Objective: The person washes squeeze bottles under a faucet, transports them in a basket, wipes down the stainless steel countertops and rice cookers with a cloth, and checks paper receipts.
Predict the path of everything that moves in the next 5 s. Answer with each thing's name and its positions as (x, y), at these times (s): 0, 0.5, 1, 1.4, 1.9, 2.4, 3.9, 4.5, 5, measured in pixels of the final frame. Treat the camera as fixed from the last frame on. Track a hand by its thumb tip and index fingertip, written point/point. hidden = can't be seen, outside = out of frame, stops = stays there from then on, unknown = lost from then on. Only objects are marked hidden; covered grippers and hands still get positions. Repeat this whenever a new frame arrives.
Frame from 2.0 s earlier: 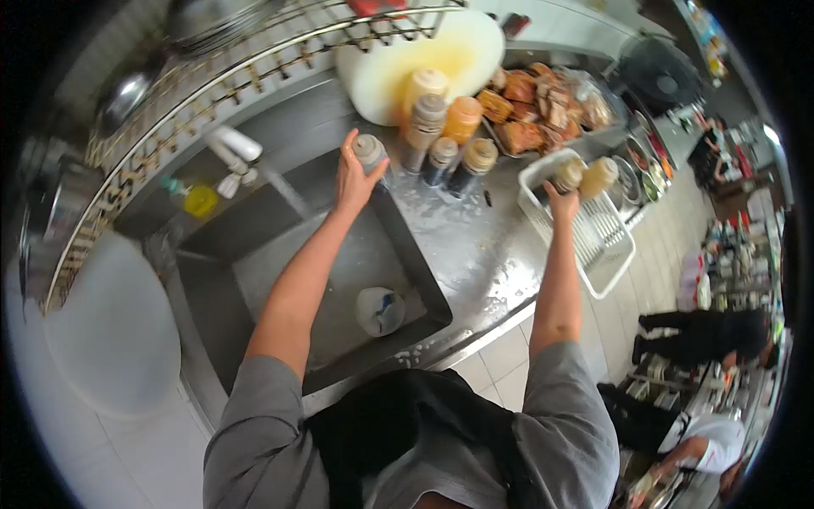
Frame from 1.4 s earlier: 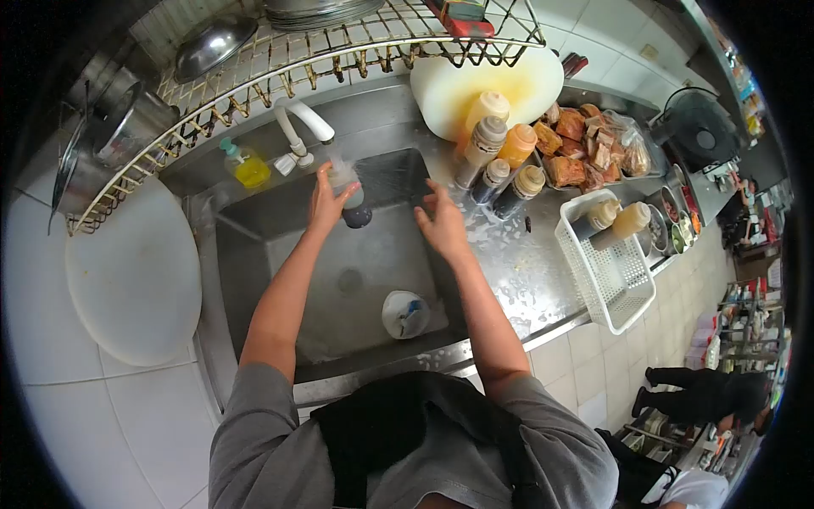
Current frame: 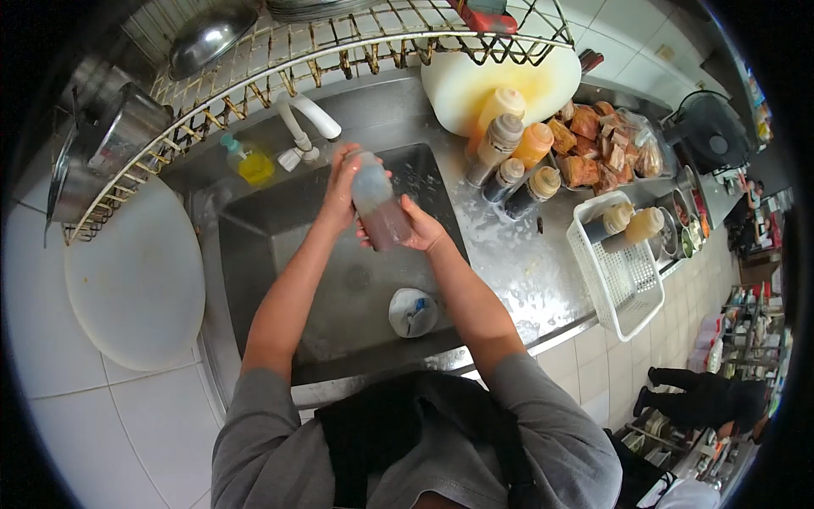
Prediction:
clear squeeze bottle of dark red sauce: (379, 204) (386, 203) (411, 207) (406, 225) (422, 228) (421, 232) (461, 267) (631, 244) (619, 246)
clear nozzle cap: (364, 163) (374, 181) (401, 183) (354, 166) (343, 169) (354, 175) (462, 217) (643, 236) (630, 240)
left hand: (359, 160)/(362, 149) (386, 177)/(369, 171) (372, 182)/(366, 171) (342, 153)/(362, 162) (340, 165)/(351, 160) (341, 165)/(360, 165) (487, 223)/(489, 210) (525, 174)/(528, 150) (519, 199)/(525, 175)
right hand: (402, 196)/(363, 209) (373, 222)/(402, 195) (396, 224)/(422, 197) (395, 243)/(418, 214) (406, 244)/(435, 217) (405, 249)/(432, 221) (454, 276)/(453, 250) (624, 237)/(644, 248) (619, 246)/(654, 254)

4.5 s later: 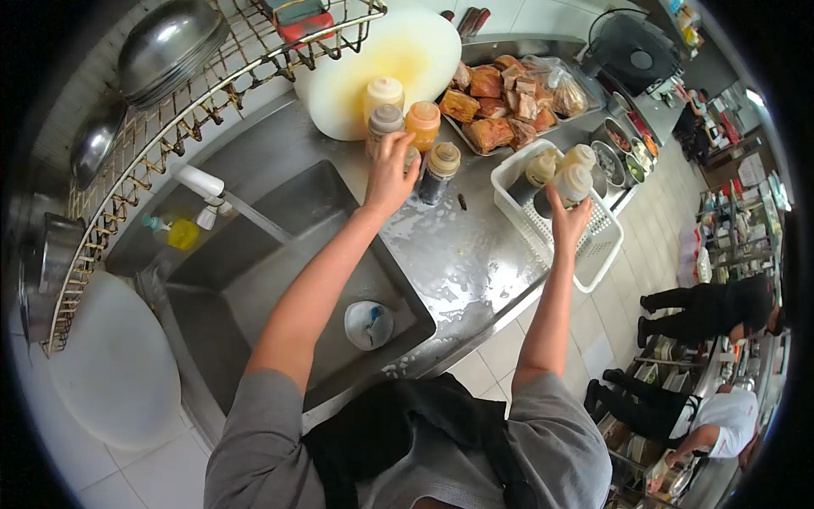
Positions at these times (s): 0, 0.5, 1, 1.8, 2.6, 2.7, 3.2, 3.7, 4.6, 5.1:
small clear bottle of black sauce: (410, 163) (404, 180) (276, 219) (257, 217) (533, 191) (540, 192) (521, 192) stops
tall squeeze bottle of beige sauce: (384, 130) (384, 130) (384, 130) (384, 130) (387, 139) (384, 142) (298, 227) (270, 223) (302, 245) (299, 248)
wide translucent nozzle cap: (385, 118) (385, 118) (385, 118) (385, 118) (388, 119) (383, 123) (258, 205) (224, 203) (264, 201) (263, 209)
left hand: (416, 159)/(410, 134) (422, 186)/(417, 161) (255, 200)/(230, 191) (230, 186)/(218, 176) (400, 138)/(375, 102) (403, 139)/(374, 110) (272, 203)/(246, 193) (225, 196)/(215, 195) (267, 197)/(259, 185) (261, 206)/(259, 194)
right hand: (550, 186)/(579, 191) (548, 197)/(590, 194) (379, 204)/(383, 183) (260, 226)/(260, 214) (505, 189)/(537, 184) (521, 188)/(549, 187) (409, 215)/(419, 194) (299, 233)/(299, 225) (288, 207)/(290, 210) (296, 254)/(297, 247)

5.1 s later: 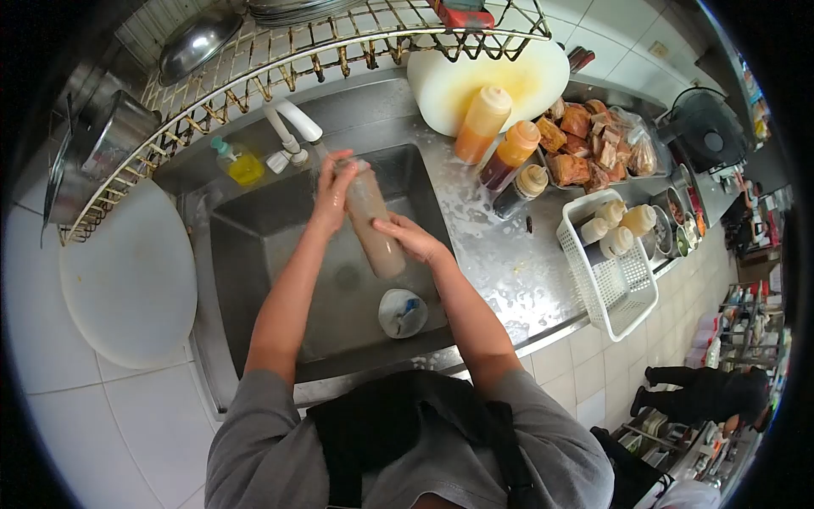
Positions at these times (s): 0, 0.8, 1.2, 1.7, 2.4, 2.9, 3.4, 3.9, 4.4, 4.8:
tall squeeze bottle of beige sauce: (370, 219) (390, 213) (393, 220) (404, 237) (412, 236) (411, 240) (418, 243) (413, 249) (399, 258) (420, 257)
wide translucent nozzle cap: (352, 169) (375, 190) (375, 196) (351, 179) (333, 168) (329, 156) (351, 207) (392, 229) (390, 212) (407, 224)
left hand: (355, 165)/(352, 154) (352, 180)/(364, 181) (378, 183)/(375, 173) (341, 172)/(357, 170) (325, 162)/(341, 161) (322, 146)/(342, 145) (357, 216)/(345, 191) (395, 237)/(393, 215) (389, 218)/(383, 183) (436, 219)/(412, 193)
right hand: (375, 222)/(370, 217) (386, 241)/(406, 213) (393, 249)/(411, 219) (397, 260)/(417, 234) (403, 259)/(424, 232) (402, 263)/(423, 235) (409, 267)/(430, 239) (411, 270)/(427, 237) (384, 275)/(398, 247) (407, 287)/(427, 255)

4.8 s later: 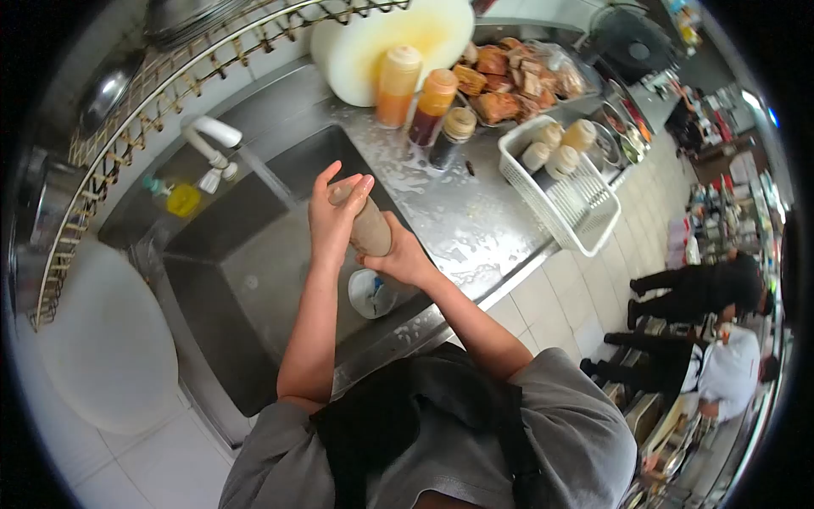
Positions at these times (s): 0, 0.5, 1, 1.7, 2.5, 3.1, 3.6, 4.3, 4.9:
tall squeeze bottle of beige sauce: (368, 225) (394, 238) (531, 199) (572, 178) stops
black sauce bottle with yellowed neck: (452, 137) (452, 137) (452, 137) (362, 173) (283, 181) (303, 197) (278, 187) (337, 205) (366, 206)
wide translucent nozzle cap: (343, 195) (380, 189) (558, 155) (586, 166) stops
yellowed nozzle cap: (460, 122) (460, 122) (460, 122) (342, 155) (254, 151) (267, 160) (247, 157) (325, 192) (349, 195)
left hand: (370, 180)/(341, 166) (401, 187)/(383, 164) (474, 155)/(455, 108) (365, 156)/(325, 139) (251, 137)/(230, 135) (270, 155)/(257, 143) (255, 148)/(232, 146) (341, 183)/(325, 184) (329, 200)/(323, 188)
right hand: (363, 258)/(374, 221) (378, 265)/(386, 227) (514, 205)/(524, 187) (559, 176)/(595, 173) (292, 164)/(281, 191) (310, 168)/(282, 211) (297, 210)/(306, 174) (325, 228)/(341, 201) (345, 226)/(362, 202)

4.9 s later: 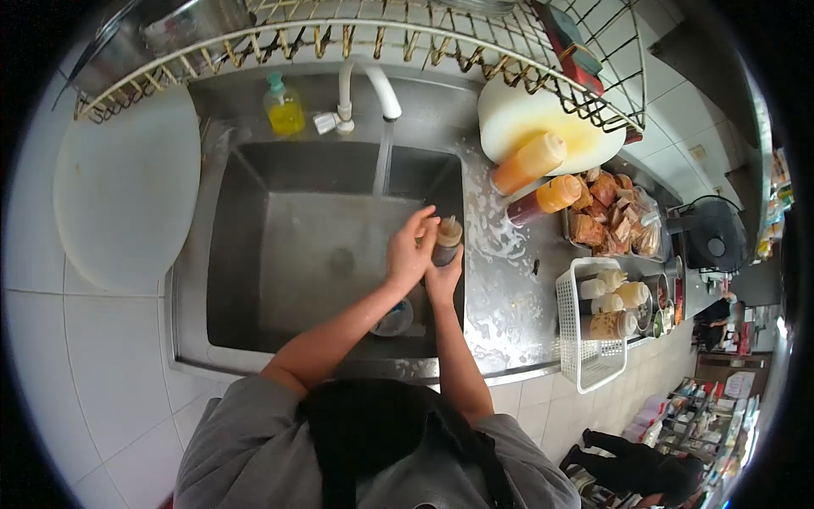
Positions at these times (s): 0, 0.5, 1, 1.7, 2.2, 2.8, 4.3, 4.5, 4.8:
black sauce bottle with yellowed neck: (446, 244) (435, 248) (445, 250) (441, 254) (434, 257) (466, 258) (602, 350) stops
orange squeeze bottle of red sauce: (544, 200) (544, 200) (544, 200) (544, 200) (544, 200) (544, 200) (478, 216) (410, 195) (388, 173)
yellowed nozzle cap: (449, 230) (417, 199) (389, 166) (361, 200) (430, 239) (468, 240) (612, 350) stops
left hand: (435, 224)/(433, 210) (434, 200)/(421, 186) (373, 157)/(391, 150) (369, 201)/(356, 185) (439, 258)/(442, 228) (470, 236)/(462, 215) (497, 196)/(484, 164) (409, 154)/(393, 137) (381, 128)/(371, 110)
right hand: (421, 250)/(446, 240) (413, 250)/(440, 242) (422, 250)/(447, 243) (421, 260)/(446, 250) (411, 269)/(436, 251) (440, 269)/(471, 248) (560, 276)/(592, 265) (455, 222)/(465, 215) (417, 196)/(395, 197)

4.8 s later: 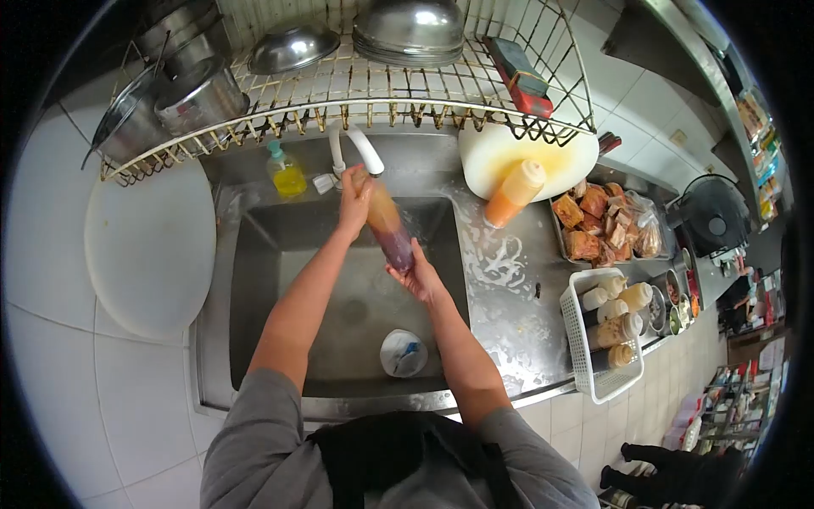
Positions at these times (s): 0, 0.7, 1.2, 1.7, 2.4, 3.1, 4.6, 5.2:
orange squeeze bottle of red sauce: (385, 223) (387, 230) (386, 225) (391, 244) (383, 281) (392, 239) (401, 287) (418, 255)
left hand: (370, 183)/(360, 168) (381, 184)/(369, 177) (373, 181)/(358, 170) (384, 196)/(376, 186) (386, 243)/(374, 232) (397, 195)/(389, 184) (417, 247)/(408, 202) (371, 224)/(393, 222)
right hand: (413, 240)/(394, 244) (369, 236)/(389, 214) (419, 252)/(399, 245) (416, 257)/(388, 265) (380, 329)/(389, 308) (424, 251)/(421, 247) (384, 293)/(394, 272) (401, 267)/(425, 251)

